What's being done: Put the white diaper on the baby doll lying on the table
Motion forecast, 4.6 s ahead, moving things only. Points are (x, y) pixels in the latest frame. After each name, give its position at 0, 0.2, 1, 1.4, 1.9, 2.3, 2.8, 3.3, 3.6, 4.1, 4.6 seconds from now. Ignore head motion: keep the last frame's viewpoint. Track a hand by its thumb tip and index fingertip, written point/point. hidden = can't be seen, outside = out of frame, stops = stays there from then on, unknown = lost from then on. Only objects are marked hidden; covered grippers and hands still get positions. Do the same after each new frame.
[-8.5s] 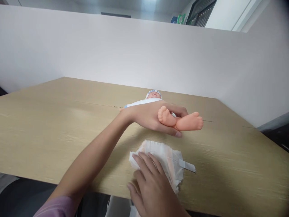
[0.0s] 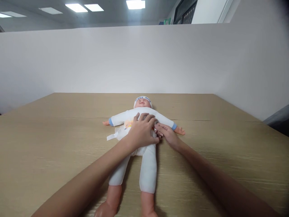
left hand: (158, 138)/(158, 123) (158, 138)/(158, 123) (157, 136)/(158, 122) (156, 136)/(157, 122) (159, 136)/(157, 121) (161, 137)/(158, 121) (116, 126)/(114, 128) (114, 137)/(107, 141) (111, 127)/(107, 136) (122, 120)/(117, 130) (126, 117)/(128, 126)
right hand: (154, 126)/(158, 132) (154, 125)/(158, 132) (153, 127)/(152, 127) (153, 128)/(153, 123) (154, 126)/(154, 123) (153, 124)/(154, 123) (146, 122)/(145, 117) (125, 126)/(120, 119) (123, 126)/(116, 130) (129, 121)/(129, 126) (129, 122)/(137, 129)

